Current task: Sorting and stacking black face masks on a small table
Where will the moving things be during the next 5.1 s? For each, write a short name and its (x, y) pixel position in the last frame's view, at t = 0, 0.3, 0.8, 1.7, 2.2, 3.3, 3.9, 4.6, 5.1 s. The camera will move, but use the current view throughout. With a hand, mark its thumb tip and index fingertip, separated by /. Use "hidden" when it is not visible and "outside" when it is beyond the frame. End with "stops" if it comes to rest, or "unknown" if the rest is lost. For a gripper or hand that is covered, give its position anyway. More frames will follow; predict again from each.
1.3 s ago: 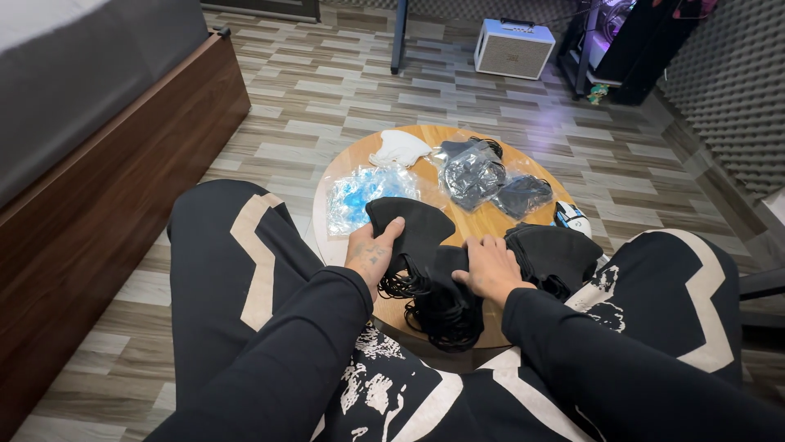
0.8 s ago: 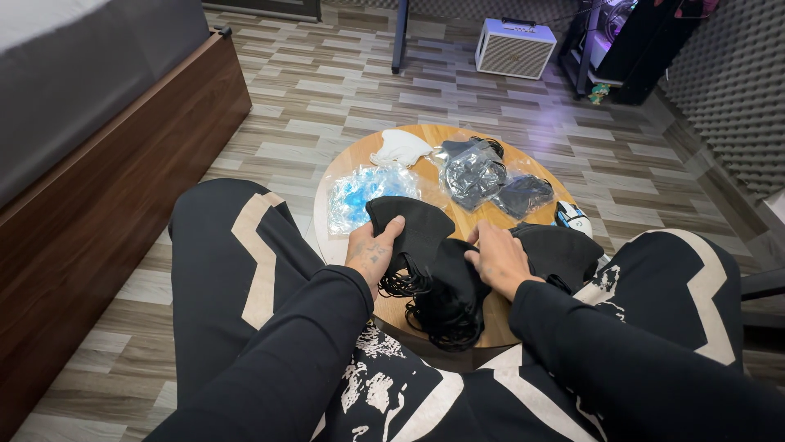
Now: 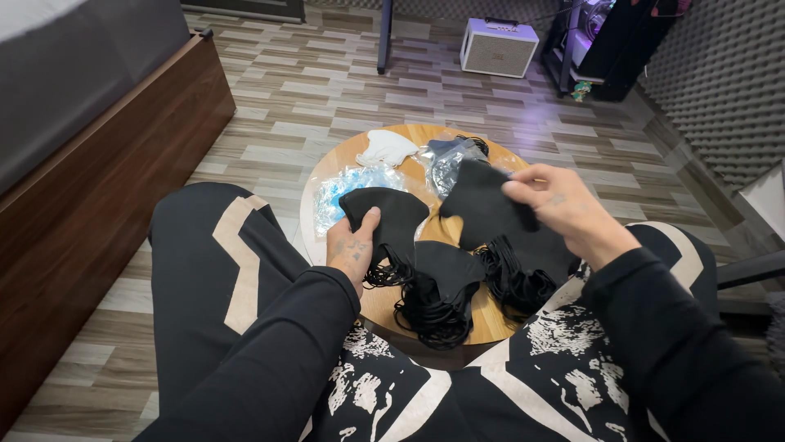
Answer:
stack of black face masks: (386, 221) (410, 237) (420, 233) (426, 229) (397, 221) (395, 220) (398, 217) (425, 235) (437, 233)
black face mask: (486, 206) (425, 225) (430, 225) (431, 219) hidden hidden hidden hidden hidden
black face mask: (446, 266) (446, 266) (446, 266) (446, 266) (446, 266) (447, 248) (466, 225) (432, 220) (438, 220)
left hand: (384, 203)/(375, 215) (422, 218)/(417, 224) (421, 204)/(423, 223) (411, 190)/(413, 201) (388, 213)/(384, 222) (389, 212)/(385, 221) (403, 207)/(397, 217) (428, 211)/(429, 226) (403, 192)/(415, 187)
right hand: (500, 191)/(502, 182) (435, 209)/(441, 199) (441, 203)/(446, 196) (449, 193)/(439, 195) (440, 244)/(449, 233) (457, 226)/(454, 223) (467, 196)/(465, 185) (434, 195)/(439, 189) (448, 198)/(440, 211)

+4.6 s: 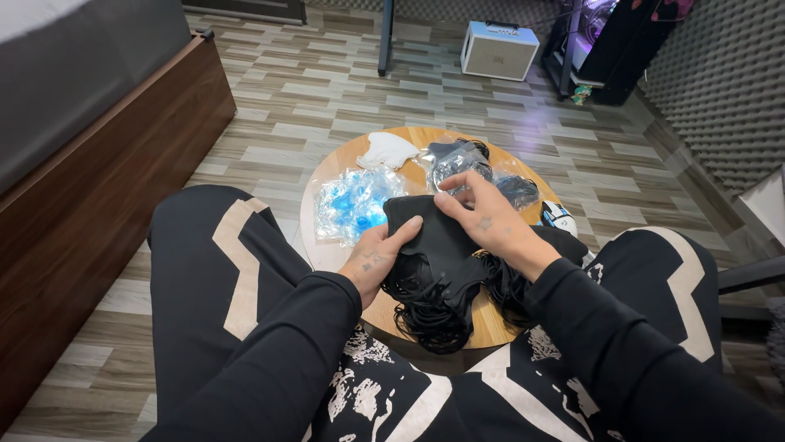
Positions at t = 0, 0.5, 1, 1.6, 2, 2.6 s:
stack of black face masks: (424, 239) (437, 237) (429, 236) (386, 218) stops
black face mask: hidden hidden hidden (438, 262) (438, 262) (469, 232)
left hand: (428, 216)/(429, 230) (402, 196)/(415, 191) (432, 223)/(435, 234) (374, 212)/(370, 222) stops
right hand: (434, 199)/(439, 193) (448, 202)/(440, 215) (436, 193)/(434, 207) (443, 265)/(453, 243) (441, 275)/(454, 238) (478, 211)/(482, 209)

